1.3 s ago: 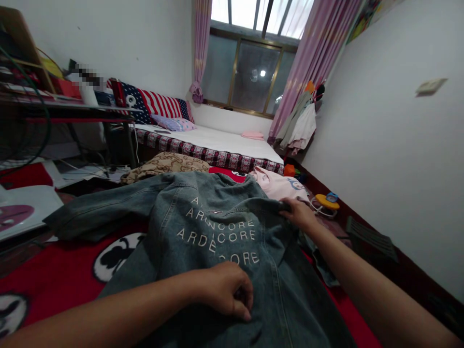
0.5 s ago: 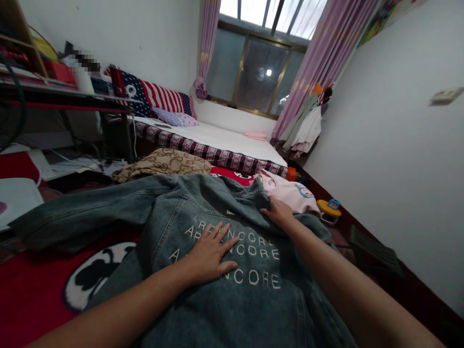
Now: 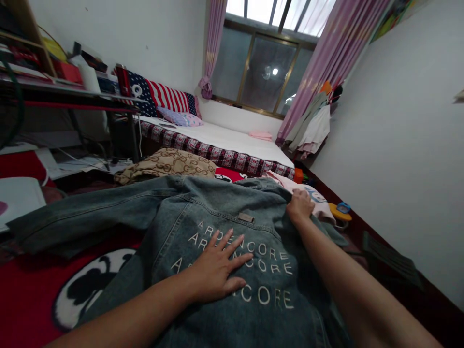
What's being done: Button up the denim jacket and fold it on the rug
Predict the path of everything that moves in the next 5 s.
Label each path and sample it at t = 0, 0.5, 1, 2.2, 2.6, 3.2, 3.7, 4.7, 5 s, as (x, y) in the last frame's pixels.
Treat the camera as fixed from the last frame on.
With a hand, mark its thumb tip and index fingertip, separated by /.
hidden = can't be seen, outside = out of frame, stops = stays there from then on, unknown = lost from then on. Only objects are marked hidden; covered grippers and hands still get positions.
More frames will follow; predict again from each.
blue denim jacket: (233, 282) (235, 289) (231, 309) (231, 309) (223, 276) (224, 285) (229, 290) (229, 294) (229, 285)
right hand: (292, 197)/(293, 190) (256, 224)/(258, 212) (261, 245)/(264, 229) (261, 244)/(263, 229) (262, 244)/(263, 230) (274, 247)/(267, 241) (264, 250)/(268, 227) (322, 232)/(316, 233) (305, 202)/(306, 189)

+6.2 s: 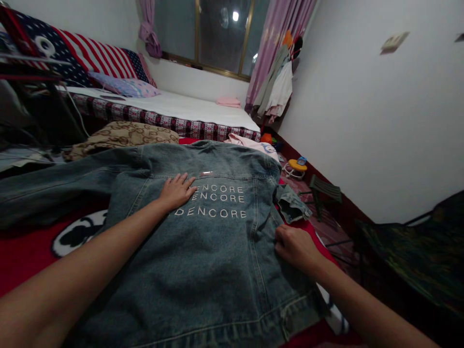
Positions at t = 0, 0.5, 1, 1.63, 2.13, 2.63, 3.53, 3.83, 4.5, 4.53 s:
blue denim jacket: (203, 227) (203, 223) (204, 224) (204, 224) (203, 227) (198, 224) (206, 224) (208, 226) (230, 221) (231, 220)
left hand: (196, 188)/(194, 179) (211, 197)/(209, 184) (213, 199)/(210, 185) (143, 202)/(141, 198) (96, 261)/(72, 283) (14, 206)/(23, 219) (161, 199)/(161, 193) (97, 276)/(91, 266) (224, 271)/(221, 262) (232, 282)/(229, 266)
right hand: (284, 241)/(281, 243) (306, 242)/(307, 245) (276, 199)/(279, 199) (278, 232)/(283, 231) unknown

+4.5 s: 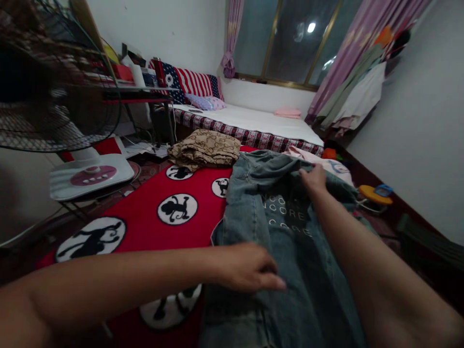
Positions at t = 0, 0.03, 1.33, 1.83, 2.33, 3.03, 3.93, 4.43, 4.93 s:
blue denim jacket: (283, 237) (284, 236) (281, 229) (276, 223) (279, 229) (275, 233) (281, 234) (284, 231) (282, 228)
left hand: (283, 287)/(276, 277) (290, 304)/(281, 285) unknown
right hand: (302, 170)/(310, 165) (298, 174)/(309, 168) (297, 168)/(289, 161) (252, 169)/(256, 165) (258, 147)/(260, 145) (276, 255)/(250, 242) (345, 205)/(344, 204) (307, 198)/(294, 196) (272, 179)/(270, 177)

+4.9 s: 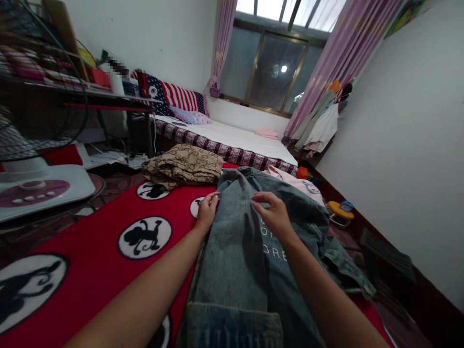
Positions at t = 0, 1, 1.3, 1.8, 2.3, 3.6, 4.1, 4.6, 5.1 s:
blue denim jacket: (262, 253) (261, 249) (261, 257) (261, 253) (261, 253) (255, 260) (260, 260) (259, 263) (259, 266)
left hand: (217, 197)/(220, 194) (217, 203)/(219, 196) (218, 205)/(220, 199) (223, 199)/(230, 191) (248, 206)/(248, 194) (241, 219)/(241, 205) (240, 207)/(238, 194) unknown
right hand: (253, 203)/(251, 201) (241, 183)/(242, 180) (236, 215)/(236, 218) (241, 288)/(235, 267) (227, 304)/(216, 272) (332, 268)/(334, 259) (430, 163)/(384, 162) (311, 256)/(309, 242) outside/(348, 344)

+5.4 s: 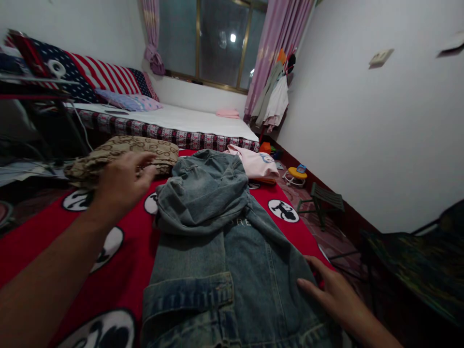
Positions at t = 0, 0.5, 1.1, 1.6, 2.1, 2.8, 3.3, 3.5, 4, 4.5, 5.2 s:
blue denim jacket: (225, 234) (225, 237) (208, 234) (212, 224) (207, 215) (204, 219) (205, 232) (203, 235) (200, 236) (203, 234) (193, 233)
left hand: (158, 171)/(161, 161) (195, 179)/(193, 181) (199, 169)/(204, 165) (219, 207)/(224, 195) (212, 204)/(218, 203) (193, 197)/(201, 196) (193, 197)/(201, 195) (198, 201)/(204, 193) (184, 210)/(187, 205) (171, 202)/(173, 204) (185, 229)/(191, 225)
right hand: (299, 278)/(294, 261) (295, 265)/(286, 253) outside/(217, 300) (239, 217)/(238, 219) (229, 172)/(222, 169) (215, 172)/(217, 166) (225, 216)/(220, 210) (228, 253)/(222, 238) (172, 328)/(168, 283) (175, 288)/(172, 281) (198, 296)/(184, 300)

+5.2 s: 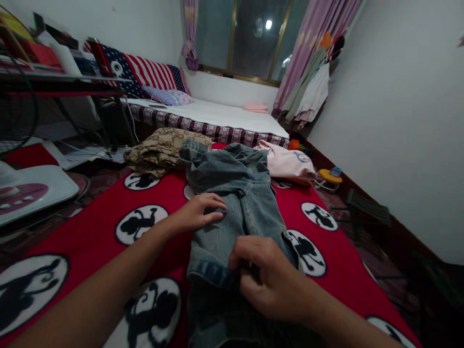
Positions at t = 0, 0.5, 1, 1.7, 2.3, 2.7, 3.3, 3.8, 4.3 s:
blue denim jacket: (233, 224) (232, 222) (234, 222) (238, 222) (241, 222) (239, 214) (240, 212) (240, 225) (240, 225)
left hand: (222, 219)/(227, 216) (206, 196)/(203, 198) unknown
right hand: (241, 284)/(228, 284) (231, 228)/(233, 204) (239, 220)/(236, 207) (266, 204)/(265, 198) (277, 210)/(276, 208) (277, 192)/(274, 187) (254, 163)/(251, 161) (272, 201)/(257, 190) (296, 285)/(276, 253)

